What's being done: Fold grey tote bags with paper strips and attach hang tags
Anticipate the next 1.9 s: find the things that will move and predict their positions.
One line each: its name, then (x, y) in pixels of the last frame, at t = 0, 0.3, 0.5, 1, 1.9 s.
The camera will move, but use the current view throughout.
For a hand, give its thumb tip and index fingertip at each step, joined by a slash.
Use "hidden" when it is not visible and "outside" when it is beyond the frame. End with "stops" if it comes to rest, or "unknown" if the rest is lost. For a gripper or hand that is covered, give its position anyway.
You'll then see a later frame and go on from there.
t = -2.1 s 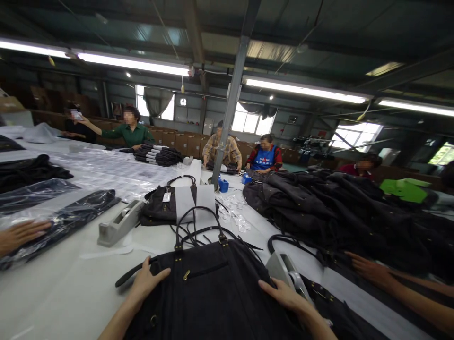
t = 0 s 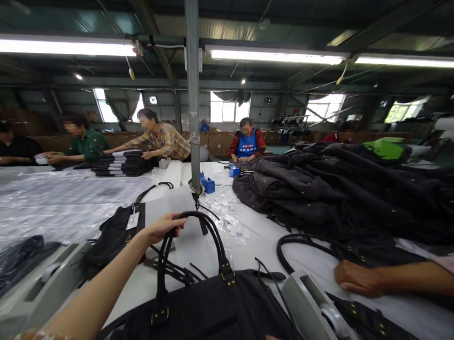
dark grey tote bag: (202, 312) outside outside outside outside
left hand: (186, 218)/(186, 221) (185, 247)/(189, 240) (181, 266)/(182, 259) (181, 298)/(187, 278) (184, 298)/(183, 264)

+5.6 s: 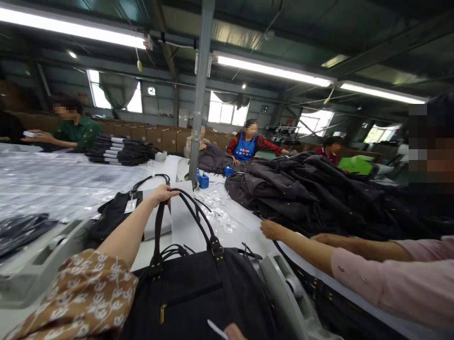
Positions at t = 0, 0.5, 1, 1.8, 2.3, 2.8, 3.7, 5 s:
dark grey tote bag: (199, 300) (196, 279) (184, 269) (185, 266) (185, 266) (184, 266) (185, 267) (187, 272)
small white paper strip: hidden hidden hidden (188, 198) (187, 188) (187, 191) (188, 190) (179, 197)
left hand: (184, 194)/(176, 196) (184, 193)/(177, 199) (182, 194)/(178, 199) (188, 195)/(185, 199) (191, 184)/(188, 187) (189, 190)/(190, 192) (189, 186)/(188, 187) (176, 185)/(169, 181)

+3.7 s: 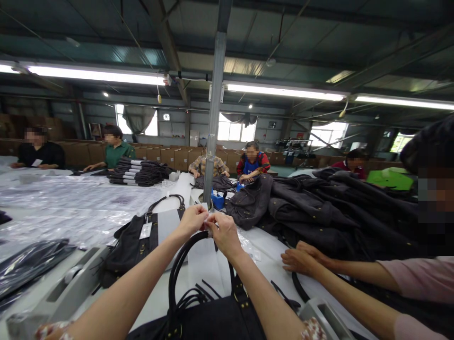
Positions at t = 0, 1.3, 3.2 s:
dark grey tote bag: (207, 323) (206, 324) outside
small white paper strip: (209, 221) (196, 224) (191, 298)
long wide white paper strip: (204, 263) (201, 250) hidden
left hand: (207, 213)/(206, 214) (192, 211)/(184, 205) unknown
right hand: (208, 221)/(208, 225) (213, 238)/(212, 237) unknown

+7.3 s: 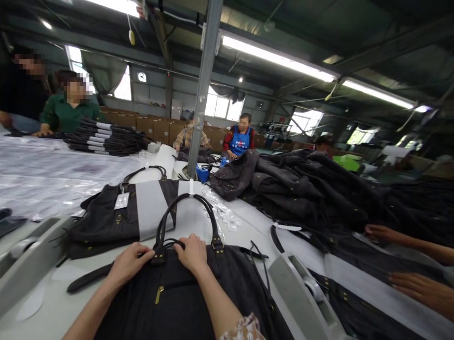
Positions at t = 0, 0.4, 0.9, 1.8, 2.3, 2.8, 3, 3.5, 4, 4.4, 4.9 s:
dark grey tote bag: (183, 302) (179, 302) (184, 315) (208, 311) (210, 307) (209, 309) (219, 315) (220, 317) (202, 324) stops
left hand: (154, 251)/(152, 253) (145, 258)/(144, 261) (131, 256)/(135, 244) unknown
right hand: (176, 245)/(182, 241) (173, 248)/(175, 249) (176, 257)/(177, 241) (260, 277)/(253, 270) (261, 276)/(249, 262) (255, 276)/(254, 264) (299, 278)/(294, 278) (308, 279)/(301, 279) (248, 279)/(245, 289) (250, 275)/(244, 272) (246, 259)/(239, 255)

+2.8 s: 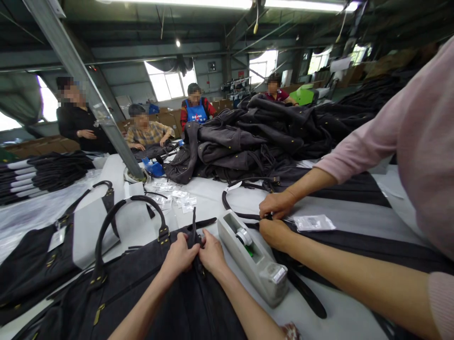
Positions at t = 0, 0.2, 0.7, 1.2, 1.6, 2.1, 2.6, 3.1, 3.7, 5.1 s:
dark grey tote bag: (145, 297) (146, 301) (137, 306) (128, 318) (134, 318) (135, 316) (135, 313) (139, 319) (133, 325) outside
left hand: (195, 245)/(189, 239) (185, 243)/(184, 236) (160, 248)/(165, 244) (156, 247)/(160, 244) (158, 258)/(163, 255) (165, 251)/(166, 249) (172, 233)/(176, 240) (193, 254)/(170, 235) (185, 260)/(168, 237) (224, 279)/(221, 280)
right hand: (199, 244)/(199, 234) (232, 229)/(232, 230) (238, 225)/(234, 229) (184, 252)/(184, 262) (188, 248)/(186, 247) (188, 233)/(186, 232) (180, 233)/(187, 233) (206, 263)/(211, 263) (218, 231)/(211, 216) (228, 316)/(224, 315)

